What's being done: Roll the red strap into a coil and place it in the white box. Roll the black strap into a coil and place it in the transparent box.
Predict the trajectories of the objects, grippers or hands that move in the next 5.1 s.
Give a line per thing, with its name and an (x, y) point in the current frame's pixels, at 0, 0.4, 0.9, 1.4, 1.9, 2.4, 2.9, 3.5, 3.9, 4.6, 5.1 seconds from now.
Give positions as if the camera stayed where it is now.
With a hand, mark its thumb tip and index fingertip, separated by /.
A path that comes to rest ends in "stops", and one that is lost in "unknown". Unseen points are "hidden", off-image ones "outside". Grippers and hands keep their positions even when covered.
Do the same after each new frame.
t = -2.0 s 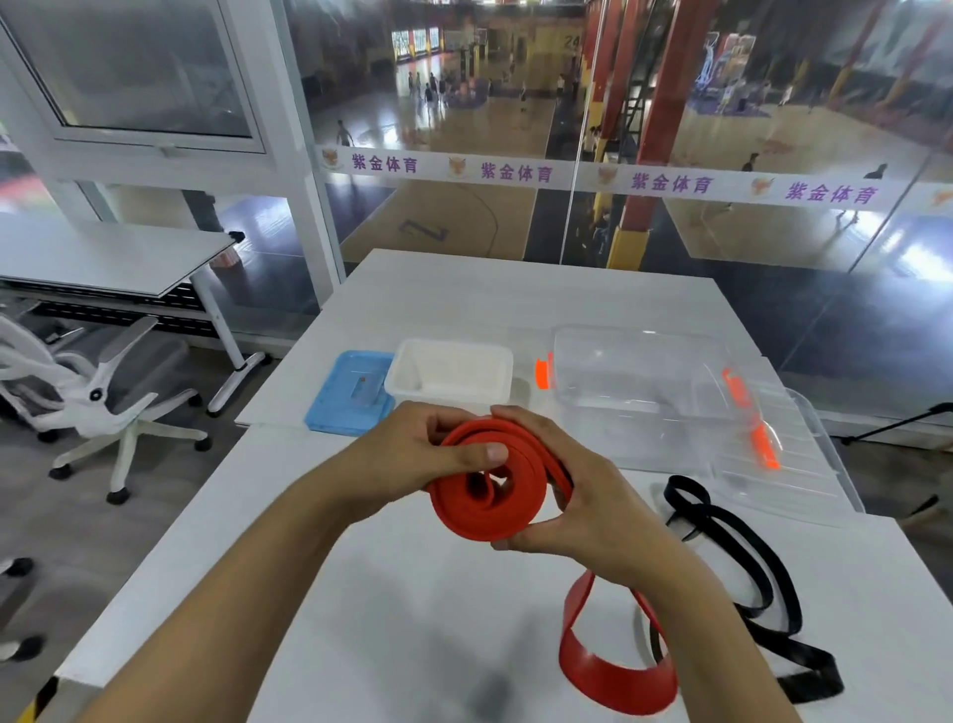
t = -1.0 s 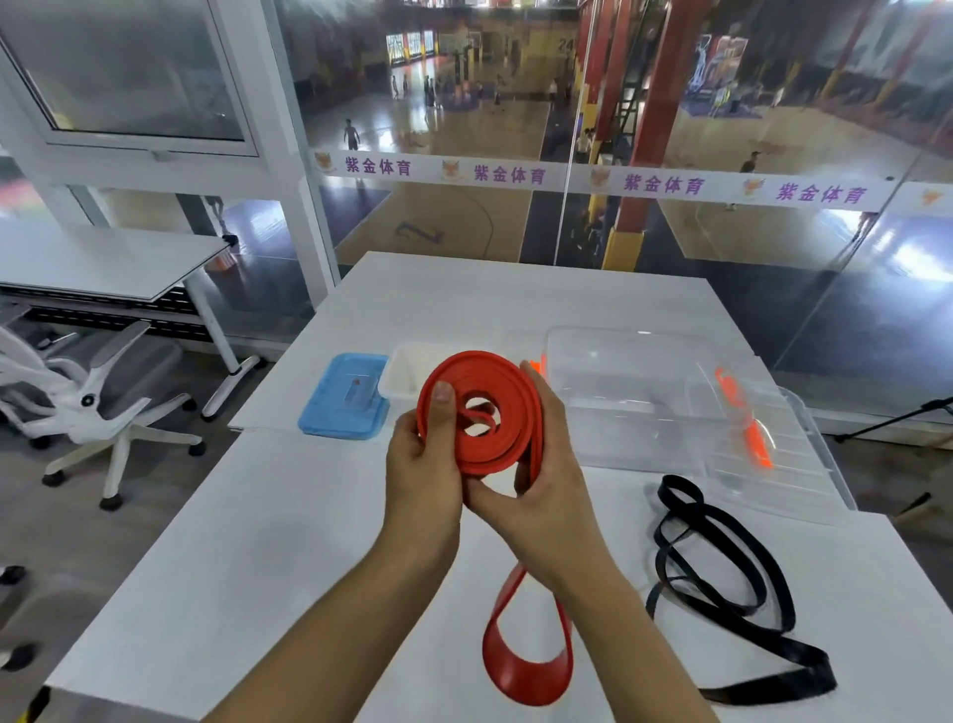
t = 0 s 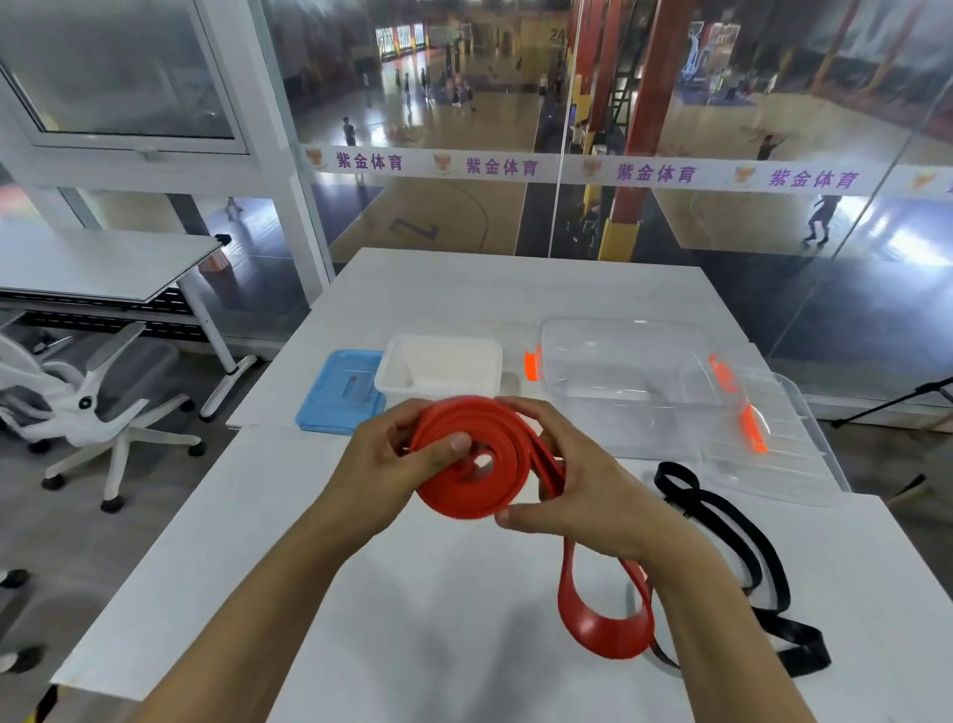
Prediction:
red strap: (475, 459) (482, 419) (492, 489) (505, 460) (481, 449) (446, 377) (436, 355) (442, 385) stops
left hand: (466, 437)/(464, 414) (464, 394)/(459, 403) (477, 434)/(483, 435) (483, 424)/(478, 433) (459, 427)/(439, 440) (427, 371)/(425, 380) (430, 353)/(411, 356) (428, 383)/(424, 390) (427, 379)/(421, 378) (452, 390)/(455, 378) (534, 485)/(539, 474)
right hand: (504, 517)/(495, 406) (458, 482)/(524, 362) (507, 559)/(489, 422) (530, 517)/(528, 434) (516, 451)/(516, 423) (448, 373)/(469, 372) (439, 353)/(456, 349) (452, 383)/(459, 383) (459, 372)/(471, 363) (477, 383)/(474, 367) (583, 481)/(578, 459)

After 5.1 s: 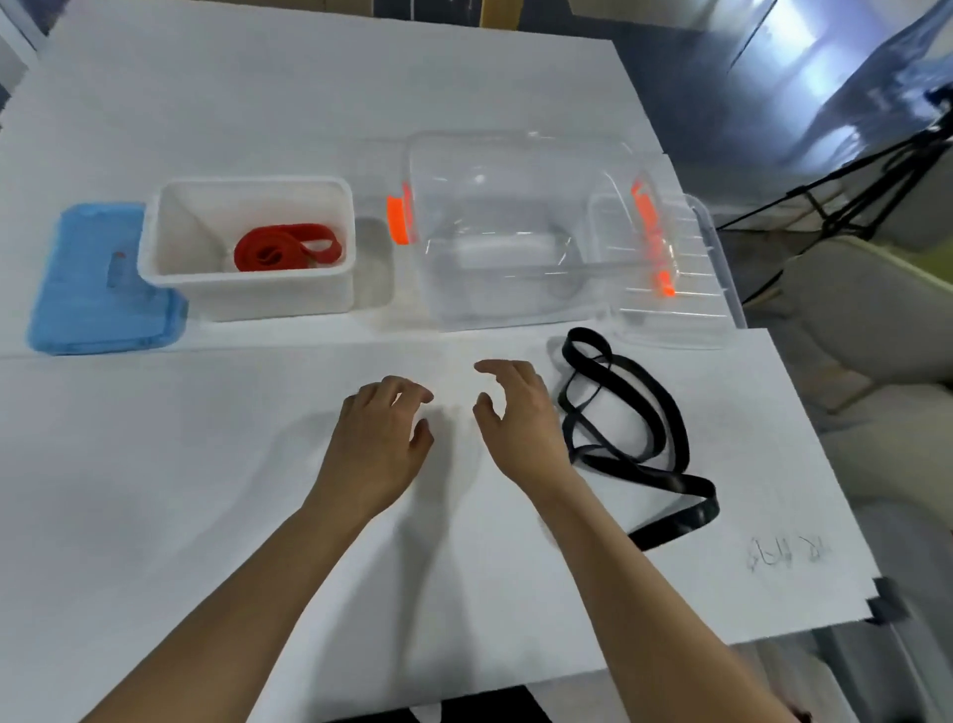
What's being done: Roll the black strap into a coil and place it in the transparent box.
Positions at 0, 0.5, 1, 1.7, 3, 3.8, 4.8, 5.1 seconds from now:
black strap: (633, 432) (633, 432) (603, 433) (542, 365) outside outside (323, 77) (344, 161)
left hand: (420, 423)/(426, 401) (559, 525)/(563, 497) (569, 516)/(568, 474) (544, 315)/(654, 286) unknown
right hand: (487, 401)/(478, 369) (628, 525)/(620, 495) (644, 508)/(637, 484) (669, 312)/(573, 340) unknown

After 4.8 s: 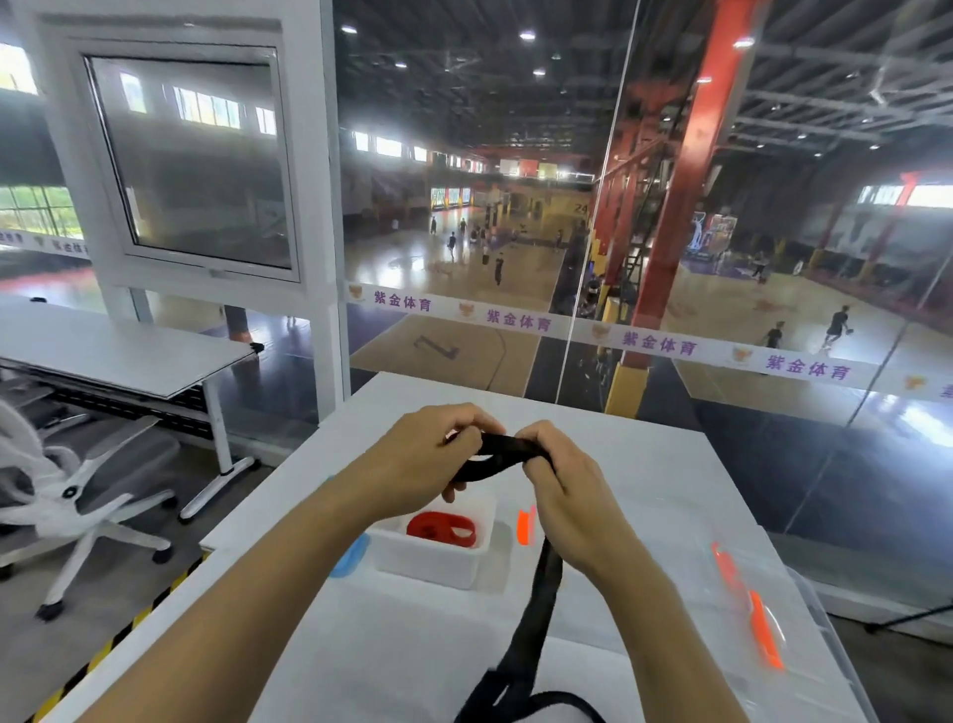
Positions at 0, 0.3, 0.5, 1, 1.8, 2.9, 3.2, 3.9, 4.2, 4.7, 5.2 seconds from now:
black strap: (509, 455) (507, 493) (507, 518) (497, 523) (516, 532) (537, 547) (542, 540) (531, 560) (511, 605) (539, 564) (516, 604)
left hand: (476, 424)/(496, 434) (484, 478)/(494, 489) (484, 521)/(486, 537) (481, 503)/(512, 521) (500, 518)/(512, 510) (531, 543)/(538, 528) (545, 527)/(549, 521) (527, 537)/(540, 544) (519, 584)/(529, 587) (529, 541)/(541, 542) (521, 588)/(533, 589)
right hand: (531, 453)/(514, 460) (498, 504)/(497, 491) (505, 524)/(491, 520) (480, 545)/(493, 477) (512, 542)/(514, 485) (522, 565)/(539, 516) (521, 558)/(556, 502) (514, 579)/(520, 512) (504, 618)/(489, 547) (508, 585)/(539, 521) (513, 623)/(498, 552)

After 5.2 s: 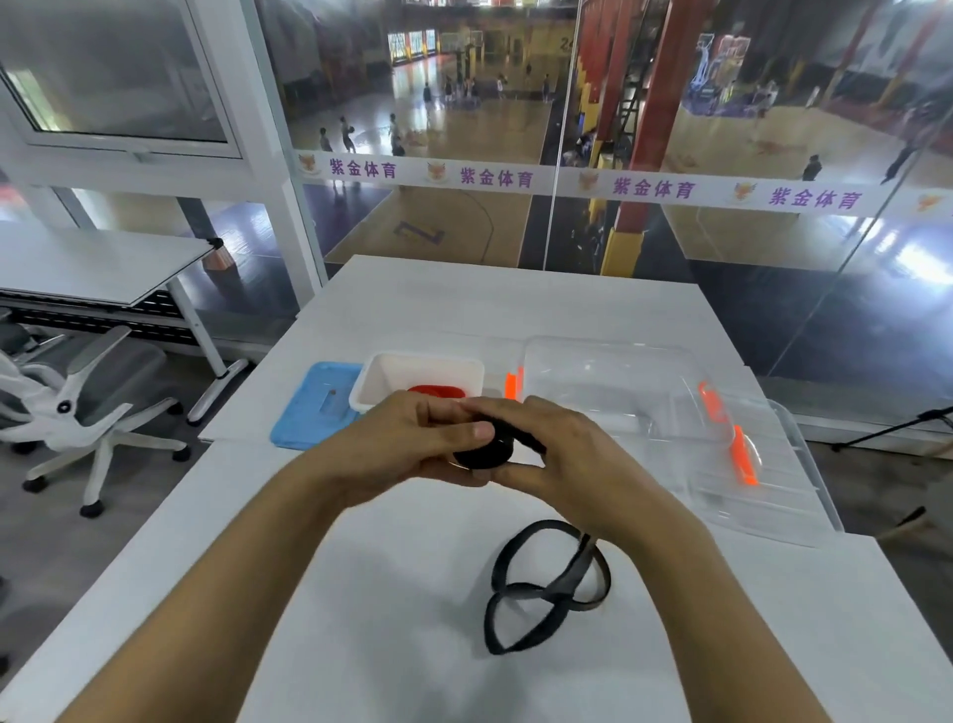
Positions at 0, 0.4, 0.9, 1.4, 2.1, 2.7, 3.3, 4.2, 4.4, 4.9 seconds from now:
black strap: (487, 444) (505, 408) (525, 397) (497, 445) (518, 410) (495, 464) (499, 411) (504, 434) stops
left hand: (489, 427)/(505, 429) (495, 392)/(507, 379) (520, 386)/(521, 375) (497, 430)/(509, 409) (503, 384)/(513, 385) (504, 447)/(516, 436) (491, 383)/(504, 377) (505, 400)/(519, 412) (505, 408)/(518, 403) (508, 409)/(525, 396)
right hand: (487, 463)/(465, 397) (491, 432)/(495, 368) (493, 420)/(527, 354) (486, 470)/(473, 380) (487, 426)/(521, 359) (481, 497)/(468, 399) (496, 455)/(503, 392) (492, 471)/(493, 381) (497, 483)/(507, 396) (539, 416)/(535, 434)

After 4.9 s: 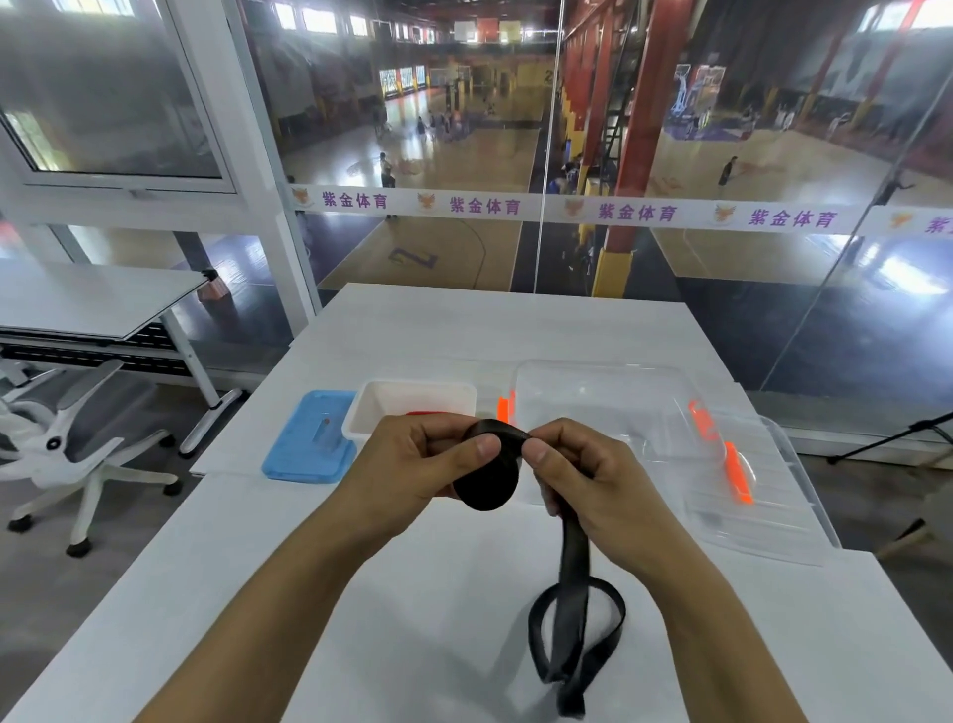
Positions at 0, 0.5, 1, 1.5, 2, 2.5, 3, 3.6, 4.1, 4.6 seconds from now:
black strap: (488, 467) (486, 454) (506, 450) (495, 475) (502, 424) (523, 449) (508, 458) (515, 416) (497, 472) (499, 435)
left hand: (491, 439)/(508, 426) (493, 432)/(498, 416) (497, 416)/(497, 419) (498, 471)/(512, 442) (501, 420)/(502, 392) (510, 440)/(529, 441) (512, 448)/(523, 428) (506, 388)/(507, 390) (522, 465)/(529, 434) (511, 414)/(504, 396)
right hand: (523, 444)/(520, 463) (531, 426)/(510, 448) (465, 473)/(503, 412) (485, 501)/(464, 401) (505, 466)/(516, 392) (494, 490)/(511, 402) (496, 495)/(509, 409) (478, 463)/(541, 374) (490, 512)/(489, 394) (493, 492)/(507, 409)

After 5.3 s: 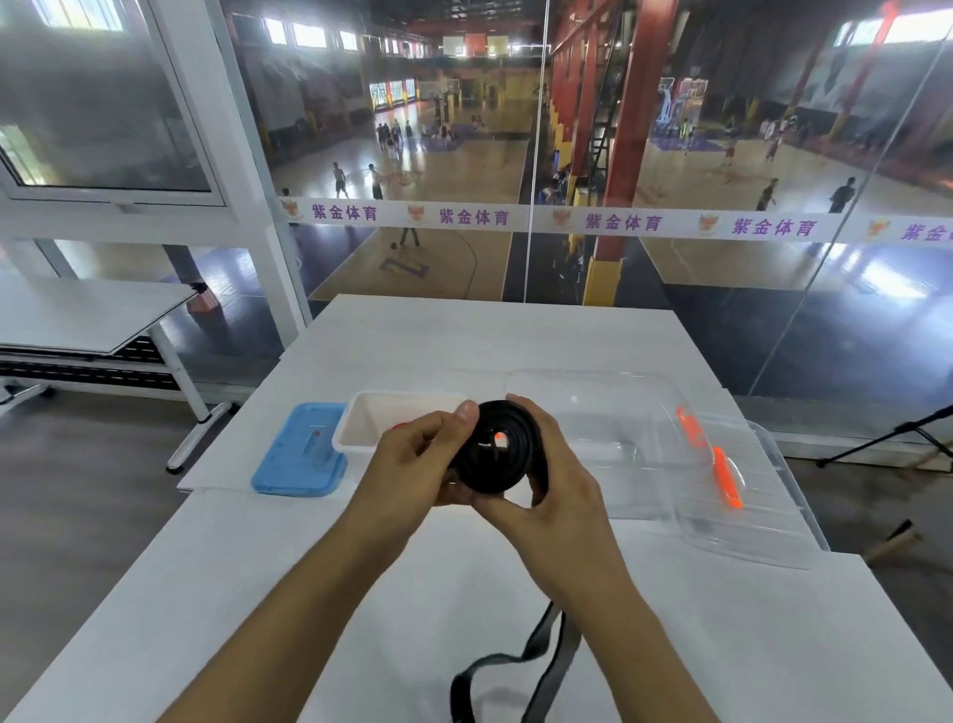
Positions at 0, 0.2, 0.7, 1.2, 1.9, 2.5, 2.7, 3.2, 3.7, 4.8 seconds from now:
black strap: (496, 446) (498, 442) (479, 476) (478, 417) (488, 482) (467, 463) (453, 439) (491, 456) (510, 462) (473, 444)
left hand: (471, 404)/(493, 433) (469, 406)/(494, 432) (499, 453)/(505, 441) (477, 382)/(473, 370) (475, 447)/(491, 448) (473, 431)/(476, 422) (443, 400)/(453, 400) (474, 445)/(499, 448) (483, 469)/(505, 470) (456, 397)/(456, 396)
right hand: (465, 490)/(506, 401) (468, 489)/(505, 399) (481, 516)/(481, 398) (467, 496)/(513, 369) (484, 538)/(475, 418) (470, 525)/(487, 412) (449, 517)/(497, 392) (463, 505)/(495, 404) (478, 512)/(501, 411) (442, 499)/(500, 381)

